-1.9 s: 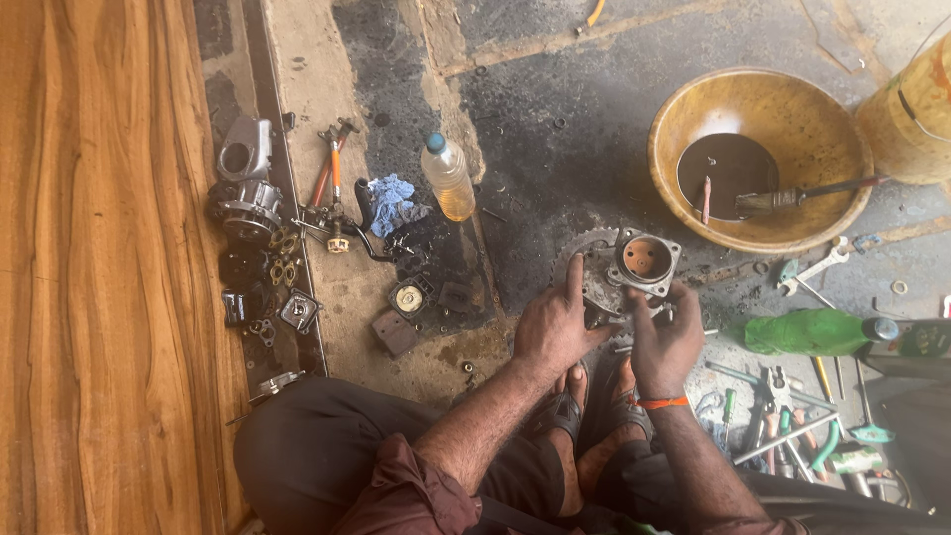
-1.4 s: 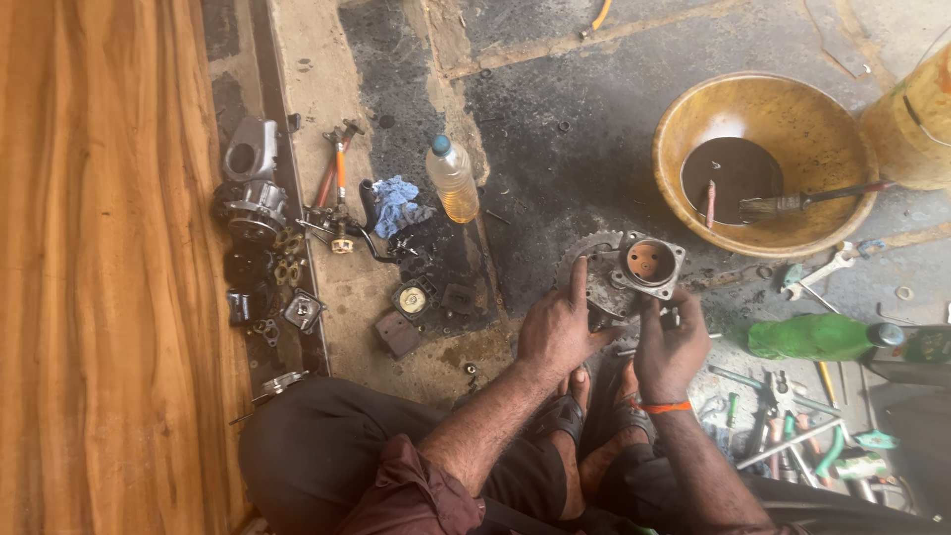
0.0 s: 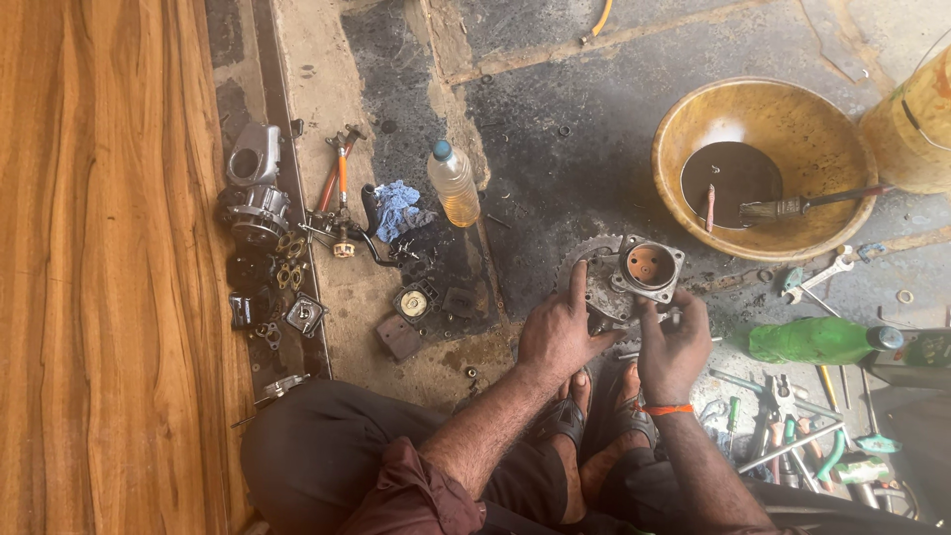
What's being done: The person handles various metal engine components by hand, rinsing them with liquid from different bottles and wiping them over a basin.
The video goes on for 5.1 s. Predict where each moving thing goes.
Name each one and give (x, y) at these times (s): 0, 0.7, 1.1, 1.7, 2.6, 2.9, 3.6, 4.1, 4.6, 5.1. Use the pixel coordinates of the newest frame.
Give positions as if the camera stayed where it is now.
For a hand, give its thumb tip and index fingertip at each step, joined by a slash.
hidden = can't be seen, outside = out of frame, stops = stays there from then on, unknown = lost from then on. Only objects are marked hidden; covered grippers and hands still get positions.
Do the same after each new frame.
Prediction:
metal gearbox cover with round flange: (639, 273) (639, 273) (639, 273) (639, 273) (639, 273) (639, 273) (639, 273) (639, 273) (639, 273) (661, 279)
handful of small bolts: hidden hidden hidden hidden (558, 357) (473, 291) (487, 311) (495, 323) stops
T-handle socket wrench: hidden hidden hidden hidden (688, 391) (688, 391) (688, 391) (688, 391) (738, 358) (735, 433)
left hand: (622, 338)/(574, 260) (624, 340)/(575, 263) (624, 340)/(576, 264) (625, 344)/(576, 265) (550, 326)/(585, 324) (468, 266)/(477, 265) (486, 329)/(490, 306) (485, 290)/(472, 292) (659, 313)/(646, 211) (633, 295)/(662, 247)
right hand: (644, 301)/(663, 297) (646, 302)/(663, 298) (643, 303)/(667, 298) (658, 306)/(672, 302) (678, 365)/(690, 370) (670, 386)/(679, 389) (694, 374)/(702, 380) (688, 411)/(700, 410) (713, 361)/(713, 360) (717, 407)/(693, 390)

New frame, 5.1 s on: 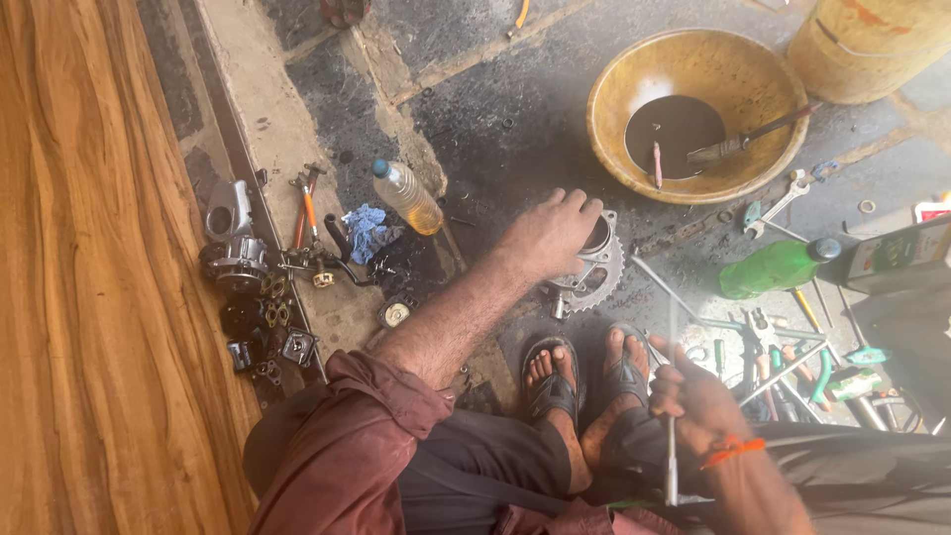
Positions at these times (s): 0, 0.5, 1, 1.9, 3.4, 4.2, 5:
metal gearbox cover with round flange: (593, 242) (572, 190) (445, 251) (482, 300) (451, 244) stops
T-handle socket wrench: (672, 372) (678, 348) (665, 323) (645, 291) stops
left hand: (569, 263)/(585, 212) (569, 219)/(568, 147) (420, 222)/(448, 218) (458, 247)/(487, 267) (450, 249)/(445, 241) (563, 292)/(543, 215) (567, 301)/(561, 212)
right hand: (680, 354)/(656, 342) (687, 330)/(663, 329) (655, 325)/(656, 320) (574, 325)/(572, 309) (599, 317)/(606, 303) (612, 316)/(620, 300) (613, 314)/(622, 296)

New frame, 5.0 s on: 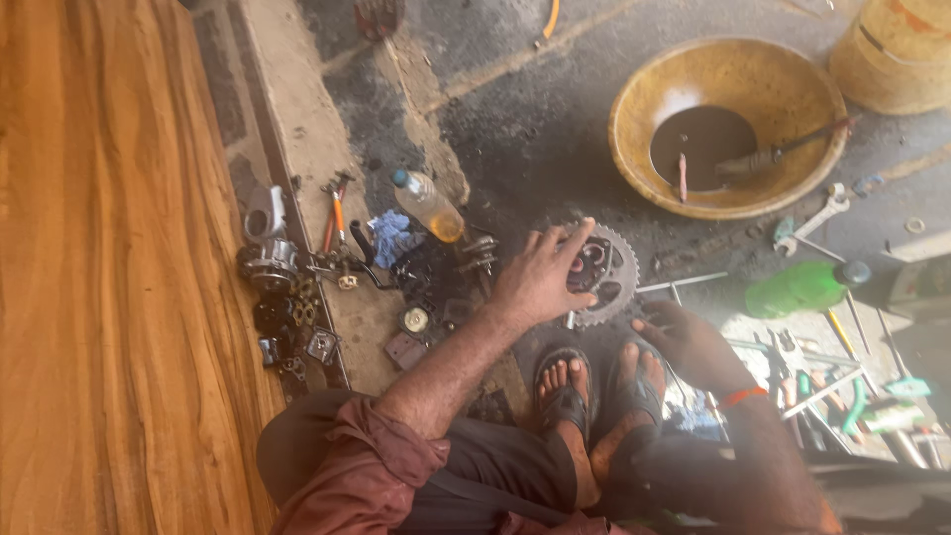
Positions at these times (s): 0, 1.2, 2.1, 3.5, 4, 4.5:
thin polygonal gasket: (585, 265) (343, 246) (379, 315) stops
metal pump housing with reddish interior: (588, 266) (588, 266) (588, 266) (588, 238) (572, 244) (595, 262)
steel plunger rod: (571, 318) (571, 318) (571, 318) hidden (566, 247) (595, 259)
left hand: (589, 308)/(584, 220) (307, 261)/(307, 257) (496, 368)/(527, 389) (610, 256)/(575, 207) (531, 229)/(580, 228) (546, 221)/(594, 226)
right hand: (637, 323)/(648, 306) (678, 299)/(669, 302) (659, 402)/(684, 387) (656, 253)/(663, 256) (563, 296)/(576, 202) (577, 290)/(603, 220)

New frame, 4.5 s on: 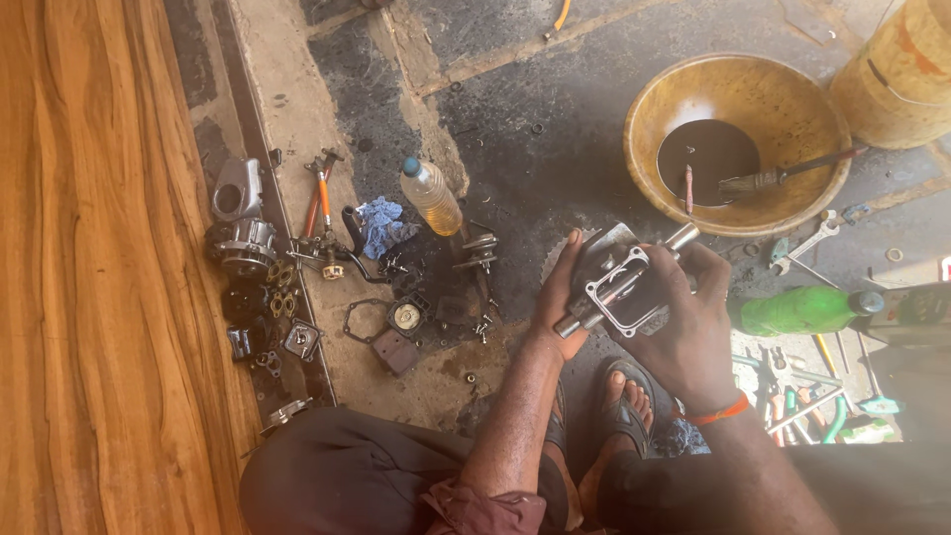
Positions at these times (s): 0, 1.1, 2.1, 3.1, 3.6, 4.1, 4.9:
metal pump housing with reddish interior: (624, 285) (620, 289) (683, 277) (632, 281) (633, 285) (587, 260) (520, 236)
steel plunger rod: (624, 282) (618, 291) (751, 245) (711, 322) (712, 340) (671, 322) (558, 49)
small crank gear with bearings: hidden hidden (631, 276) (581, 273) (584, 274) (531, 257) (476, 253)
left hand: (570, 236)/(616, 245) (572, 242)/(627, 251) (629, 270)/(628, 283) (618, 275)/(600, 266) (621, 286)/(598, 272) (569, 256)/(551, 248) (503, 232)/(479, 237)
right hand: (607, 316)/(650, 247) (608, 318)/(641, 251) (739, 281)/(657, 252) (651, 339)/(635, 292) (727, 286)/(677, 295) (692, 362)/(700, 369) (613, 206)/(615, 197)

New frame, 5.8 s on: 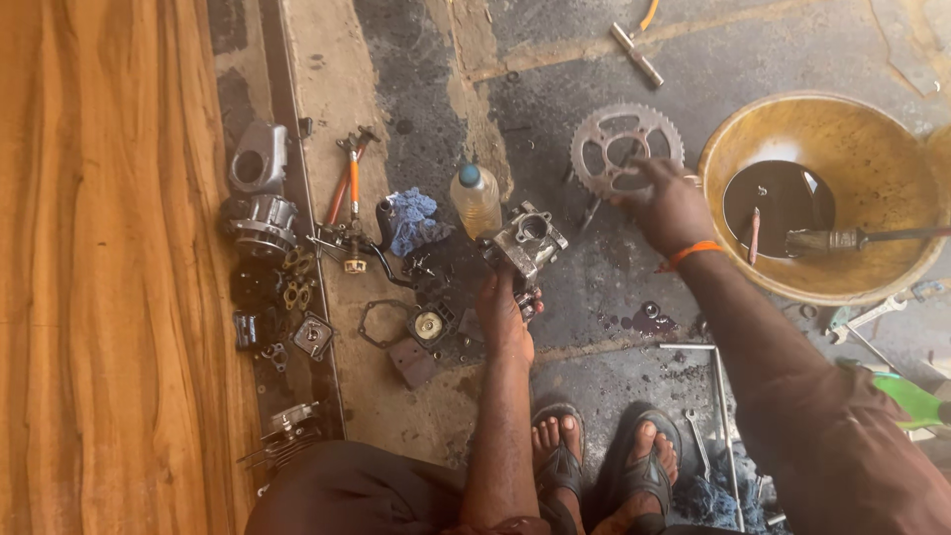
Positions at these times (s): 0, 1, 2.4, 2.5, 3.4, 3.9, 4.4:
metal pump housing with reddish interior: (528, 244) (561, 252) (613, 322) (614, 317) (641, 316) stops
toothed sprocket stand with legs: (627, 152) (648, 145) stops
yellow plastic basin: (822, 198) (745, 278) (659, 314) (661, 310) (678, 308) stops
small crank gear with bearings: (525, 302) (554, 314) hidden hidden (511, 393) (521, 404) (514, 401)
stained blue rag: (731, 490) (731, 490) (731, 490) (731, 490) (731, 490) (731, 490) (743, 509)
left hand: (509, 256)/(521, 261) (543, 258)/(550, 279) (607, 320)/(579, 316) (608, 316)/(579, 311) (526, 377)/(511, 373) (523, 386)/(503, 380) (520, 331)/(494, 341)
right hand: (617, 204)/(632, 164) (693, 380)/(677, 360) (737, 358)/(737, 348) (737, 364)/(735, 356) (765, 362)/(763, 359) (766, 422)/(764, 425) (729, 456)/(738, 467)

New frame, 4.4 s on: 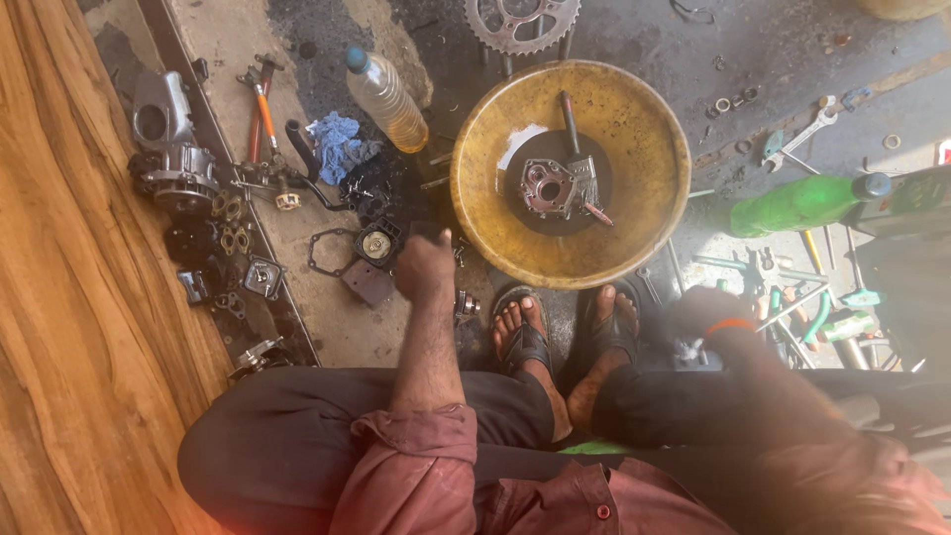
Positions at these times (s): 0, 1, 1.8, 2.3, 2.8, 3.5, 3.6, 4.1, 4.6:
stained blue rag: (687, 349) (694, 235) (748, 313) (697, 326) stops
green plastic bottle: (799, 205) (799, 205) (799, 205) (822, 189) (704, 165) (571, 279) (572, 272) (561, 267) (561, 263)
blue-grey bottle cap: (874, 186) (874, 186) (874, 186) hidden hidden (639, 262) (647, 251) (626, 245) (633, 235)
left hand: (449, 232)/(430, 250) (665, 210)/(703, 223) (691, 276)/(686, 298) (781, 266)/(727, 205) (723, 200)/(694, 123) (582, 318)/(575, 226) (587, 317)/(572, 224) (575, 308)/(569, 217) (572, 306)/(557, 218)
right hand: (675, 309)/(687, 318) (687, 270)/(702, 245) (755, 319)/(765, 285) (851, 176)/(874, 187) (769, 136)/(788, 121) (642, 289)/(629, 238) (644, 279)/(644, 223) (623, 284)/(628, 231) (637, 272)/(642, 210)

